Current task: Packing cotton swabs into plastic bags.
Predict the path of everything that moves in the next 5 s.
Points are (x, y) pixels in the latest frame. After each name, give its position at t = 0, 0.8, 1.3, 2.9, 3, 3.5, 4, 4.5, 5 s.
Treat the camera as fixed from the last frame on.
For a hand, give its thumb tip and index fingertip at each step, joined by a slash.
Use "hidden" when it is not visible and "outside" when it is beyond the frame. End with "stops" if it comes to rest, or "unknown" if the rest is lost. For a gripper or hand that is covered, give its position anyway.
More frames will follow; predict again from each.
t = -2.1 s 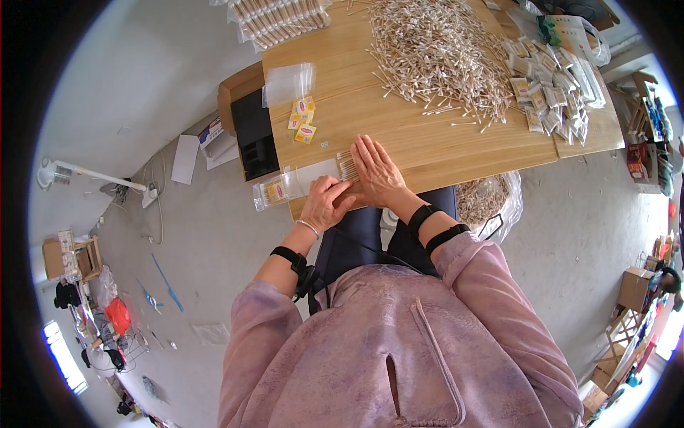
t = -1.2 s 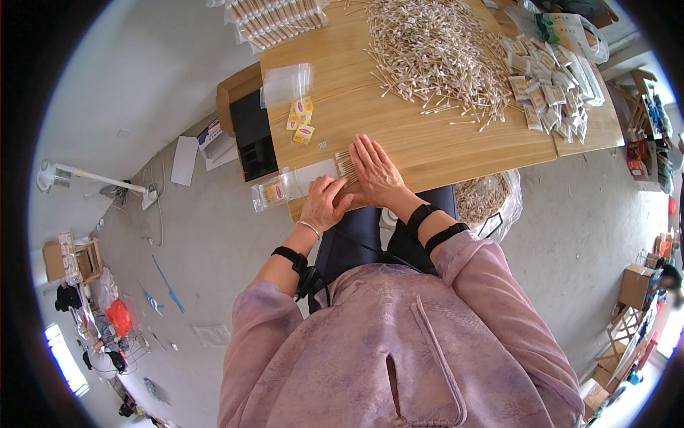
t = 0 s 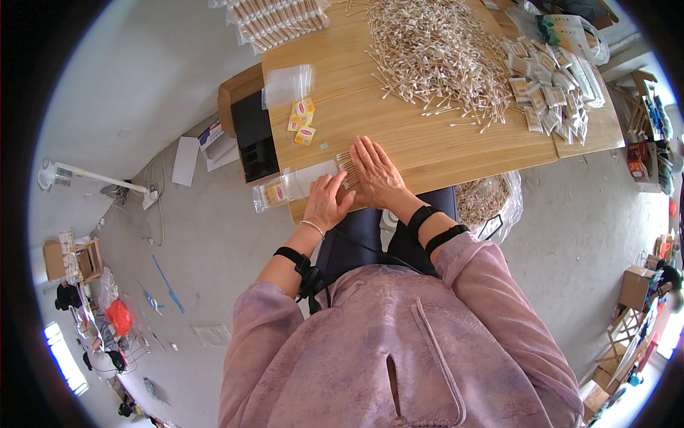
left hand: (353, 193)/(345, 171) (353, 192)/(345, 170) (352, 192)/(346, 172) (350, 200)/(348, 186) (350, 200)/(348, 187) (352, 201)/(348, 184) (352, 200)/(347, 183) stops

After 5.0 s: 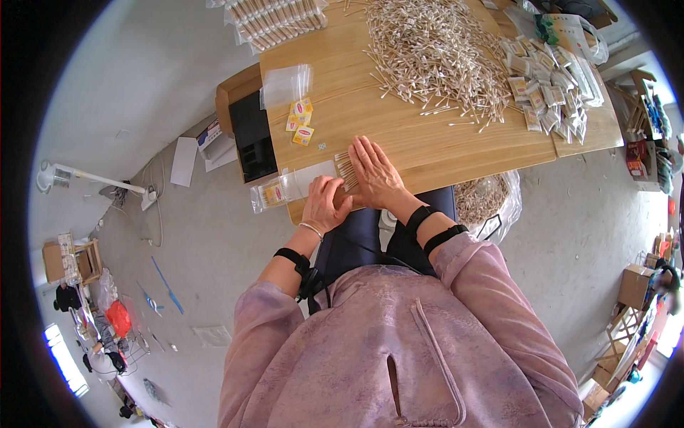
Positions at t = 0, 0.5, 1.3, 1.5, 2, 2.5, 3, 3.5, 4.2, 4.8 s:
left hand: (350, 198)/(342, 181) (351, 199)/(343, 185) (352, 201)/(344, 188) (352, 200)/(343, 186) (352, 199)/(343, 182) (354, 197)/(343, 175) (353, 198)/(343, 176) (354, 197)/(342, 174) (356, 192)/(340, 165) (351, 188)/(337, 164)

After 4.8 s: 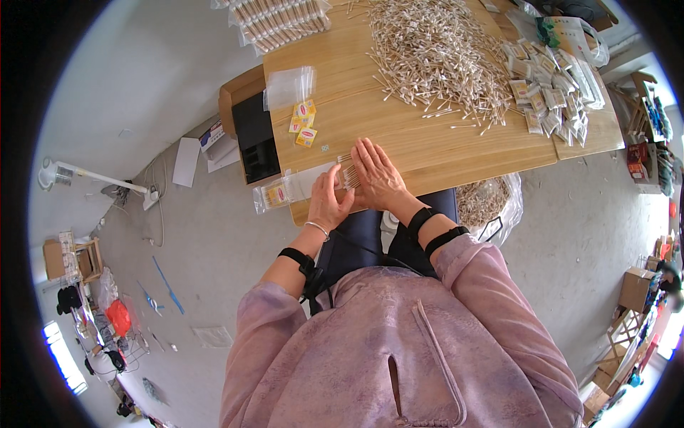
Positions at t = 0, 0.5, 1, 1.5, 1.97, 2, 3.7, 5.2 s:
left hand: (354, 190)/(340, 166) (357, 203)/(350, 188) (356, 202)/(350, 188) (354, 200)/(347, 185) (355, 200)/(346, 185) (355, 200)/(346, 185) (355, 200)/(349, 184) (356, 198)/(344, 178)

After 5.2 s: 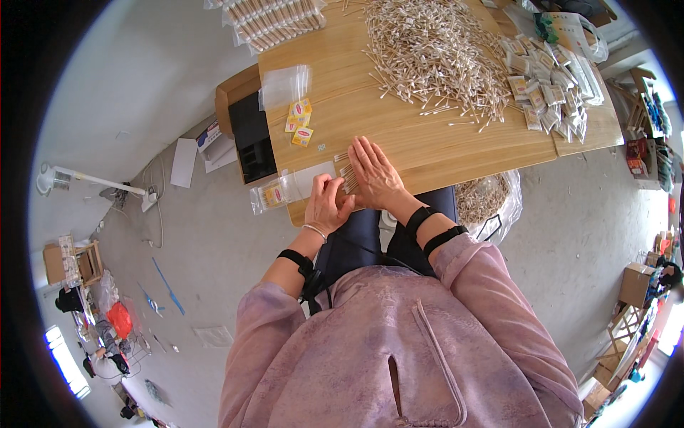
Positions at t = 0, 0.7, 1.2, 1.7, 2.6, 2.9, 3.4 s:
left hand: (353, 197)/(341, 177) (352, 188)/(340, 166) (347, 179)/(340, 159) (343, 165)/(338, 159) (338, 154)/(336, 152) (339, 158)/(337, 157) (349, 179)/(344, 162)

